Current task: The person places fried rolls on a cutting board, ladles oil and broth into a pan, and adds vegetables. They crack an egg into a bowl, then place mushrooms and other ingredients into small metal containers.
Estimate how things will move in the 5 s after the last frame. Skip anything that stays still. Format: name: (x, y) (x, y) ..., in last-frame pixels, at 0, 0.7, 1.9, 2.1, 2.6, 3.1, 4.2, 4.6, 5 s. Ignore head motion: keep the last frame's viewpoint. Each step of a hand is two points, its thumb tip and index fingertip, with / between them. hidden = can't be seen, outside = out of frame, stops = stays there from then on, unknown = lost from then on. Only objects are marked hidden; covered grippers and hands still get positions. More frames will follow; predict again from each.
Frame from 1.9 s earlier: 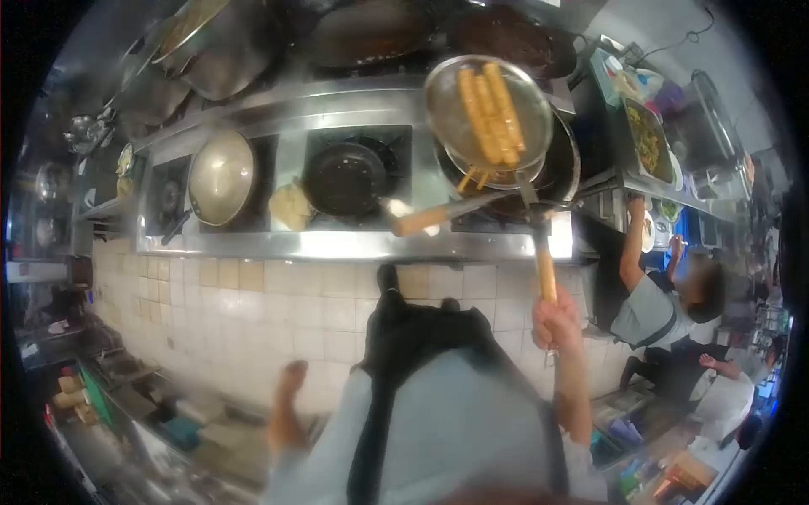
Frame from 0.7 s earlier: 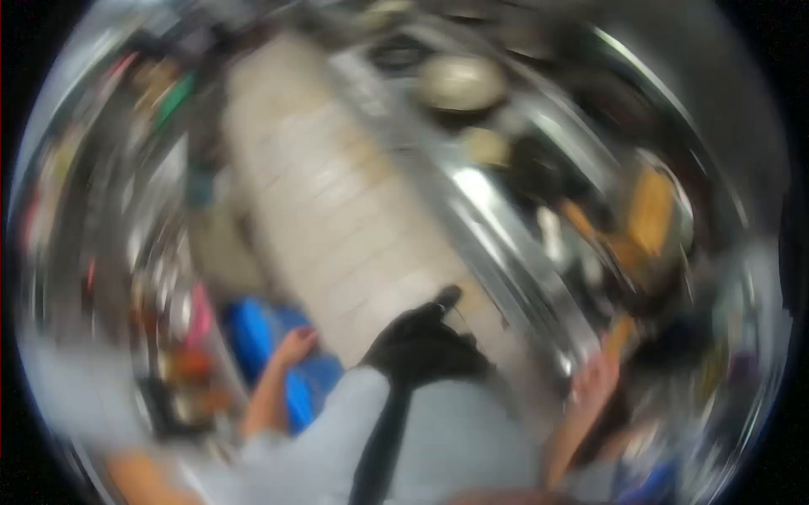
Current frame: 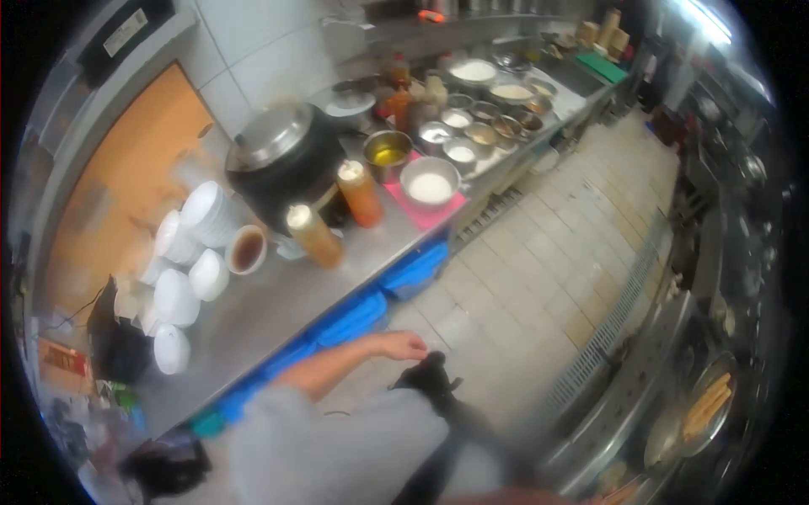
wire skimmer with wooden handle: (705, 407) (665, 270) (671, 136) (665, 115) (636, 65) (618, 48) (660, 182) (638, 212) (660, 248)
fried rolls: (707, 405) (663, 270) (671, 139) (663, 125) (631, 80) (604, 64) stops
left hand: (426, 360)/(426, 351) (536, 218)/(529, 217) (619, 107)/(616, 109) (613, 96)/(609, 98) (599, 88)/(595, 92) (587, 65)/(583, 67) (658, 130)/(656, 133) (647, 156)/(645, 156) (682, 228)/(680, 229)
right hand: (597, 501)/(605, 490) (643, 329)/(642, 326) (669, 151)/(669, 153) (668, 136)/(667, 137) (644, 87)/(642, 89) (628, 72)/(630, 73) (637, 150)/(634, 148) (618, 172)/(615, 173) (641, 200)/(639, 203)

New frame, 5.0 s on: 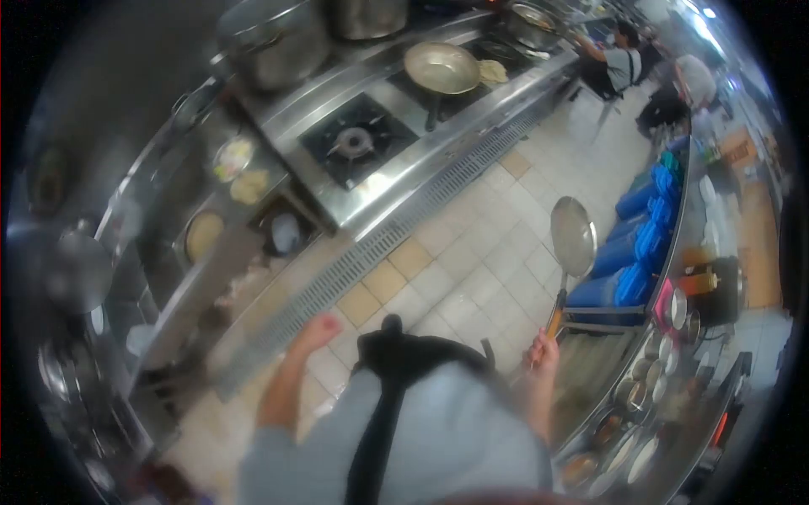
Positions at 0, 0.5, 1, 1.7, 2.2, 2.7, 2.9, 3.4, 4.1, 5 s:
wire skimmer with wooden handle: (573, 239) (603, 177) (574, 51) (536, 6) (533, 12) stops
long steel ladle with wooden handle: hidden hidden hidden hidden hidden hidden hidden (235, 71) (205, 78) outside
left hand: (340, 331)/(336, 333) (683, 98)/(730, 165) (622, 3)/(641, 4) (411, 88)/(414, 100) (460, 124)/(439, 127) (448, 119)/(440, 120) (472, 118)/(457, 120) (342, 112)/(360, 122) (242, 83)/(242, 85) outside
right hand: (545, 335)/(544, 331) (583, 265)/(583, 263) (583, 113)/(582, 113) (547, 37)/(544, 37) (551, 41)/(539, 43) (521, 108)/(520, 112) (501, 123)/(497, 129) (503, 94)/(502, 97) (412, 71)/(410, 71) (460, 41)/(466, 36)

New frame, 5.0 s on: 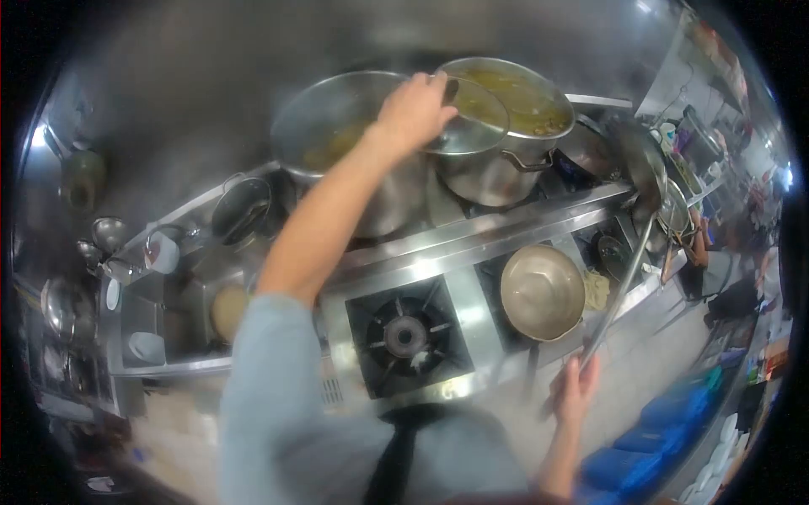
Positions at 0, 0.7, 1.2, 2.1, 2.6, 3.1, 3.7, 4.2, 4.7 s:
pale frying pan with black handle: (542, 293) (542, 293) (542, 293) (401, 298) (368, 293) (369, 298) (397, 300) (417, 300) (416, 296)
long steel ladle with wooden handle: (633, 259) (646, 317) (645, 317) (383, 193) (332, 171) (325, 168) (424, 202) (464, 344) (463, 301)
glass pot lid: (460, 115) hidden hidden (435, 84) stops
left hand: (450, 111)/(444, 86) (456, 72)/(452, 60) (531, 362)/(524, 364) (382, 398)/(379, 395) (348, 389)/(346, 388) (346, 394)/(344, 391) (371, 401)/(368, 398) (392, 399)/(388, 394) (386, 397)/(384, 391)
right hand: (571, 359)/(585, 340) (585, 368)/(592, 361) (610, 376)/(611, 361) (429, 247)/(424, 231) (346, 169)/(349, 181) (339, 150)/(326, 169) (494, 211)/(422, 232) (525, 404)/(494, 384) (483, 423)/(496, 377)

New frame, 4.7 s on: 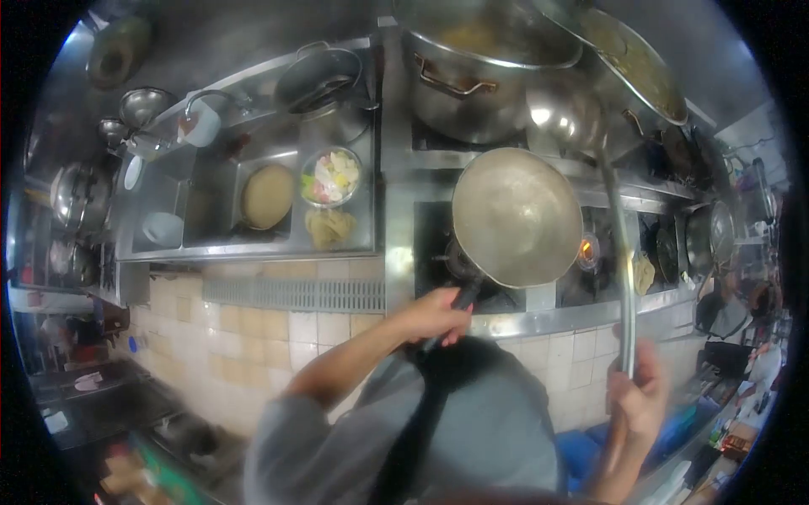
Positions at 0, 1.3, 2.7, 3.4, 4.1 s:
pale frying pan with black handle: (517, 217) (507, 201) (528, 215) (512, 199) (514, 203)
long steel ladle with wooden handle: (619, 240) (532, 39) (645, 247) (505, 48) (610, 64)
left hand: (470, 322)/(467, 315) (457, 304)/(453, 298) (487, 323)/(483, 317) (460, 299)/(457, 293) (466, 310)/(462, 303)
right hand: (612, 374)/(619, 328) (569, 32)/(525, 42) (630, 374)/(637, 328) (513, 48)/(516, 70) (653, 65)/(595, 62)

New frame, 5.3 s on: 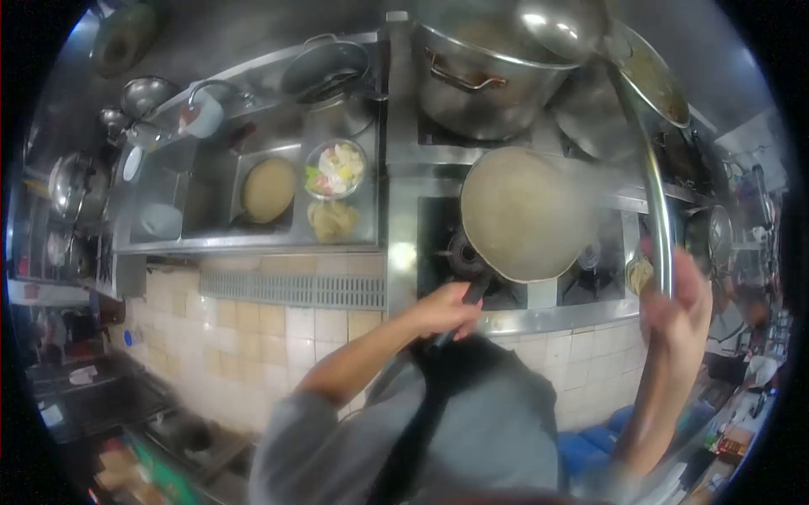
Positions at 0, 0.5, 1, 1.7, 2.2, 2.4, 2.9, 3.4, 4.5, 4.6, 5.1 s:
pale frying pan with black handle: (525, 215) (511, 208) (504, 199) (524, 212) (593, 245) (603, 252) (606, 257) stops
long steel ladle with wooden handle: (651, 177) (513, 45) (522, 37) (680, 106) (701, 321) (660, 327) (631, 324) (643, 372) (578, 415) (572, 418) (560, 423)
left hand: (480, 316)/(477, 310) (458, 293)/(455, 287) (451, 278)/(448, 272) (476, 301)/(472, 293) (553, 320)/(551, 315) (572, 316)/(570, 312) (578, 313)/(573, 308) (556, 313)/(563, 291) (582, 344)/(574, 342) (581, 332)/(576, 332) (561, 357)/(553, 346)
right hand: (656, 297)/(647, 243) (519, 55)/(524, 73) (535, 32)/(521, 46) (706, 116)/(649, 91) (715, 347)/(691, 318) (669, 352)/(651, 333) (624, 350)/(617, 337) (615, 420)/(626, 410) (556, 452)/(556, 449) (551, 459)/(552, 455) (539, 462)/(539, 463)

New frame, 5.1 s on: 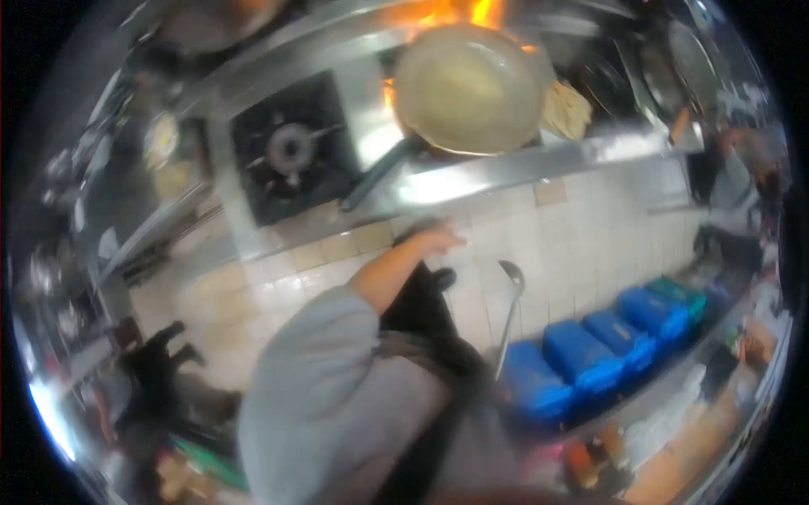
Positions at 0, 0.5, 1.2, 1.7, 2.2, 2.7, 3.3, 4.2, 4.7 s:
long steel ladle with wooden handle: (508, 326) (502, 295) (460, 313) (418, 295) (443, 307) (464, 370) (413, 404) (342, 404) (281, 403)
small steel bowl: (161, 140) (161, 140) (171, 136) (170, 133) (164, 144) (443, 75) (492, 62) (557, 360) outside
chopped vegetables and meat: (161, 140) (161, 140) (161, 141) (165, 136) (154, 150) (439, 85) (476, 102) (476, 102) hidden
left hand: (466, 242)/(459, 227) (232, 282)/(240, 280) (150, 162)/(151, 161) (154, 158)/(157, 155) (142, 176)/(144, 157) (392, 78)/(404, 60) (479, 49)/(487, 44) (518, 409)/(545, 396) outside
right hand: (485, 379)/(489, 379) (489, 332)/(494, 339) (447, 320)/(445, 333) (397, 322)/(397, 327) (419, 328)/(420, 331) (436, 378)/(436, 381) (377, 401)/(374, 403) (319, 395)/(313, 392) (269, 393)/(267, 390)

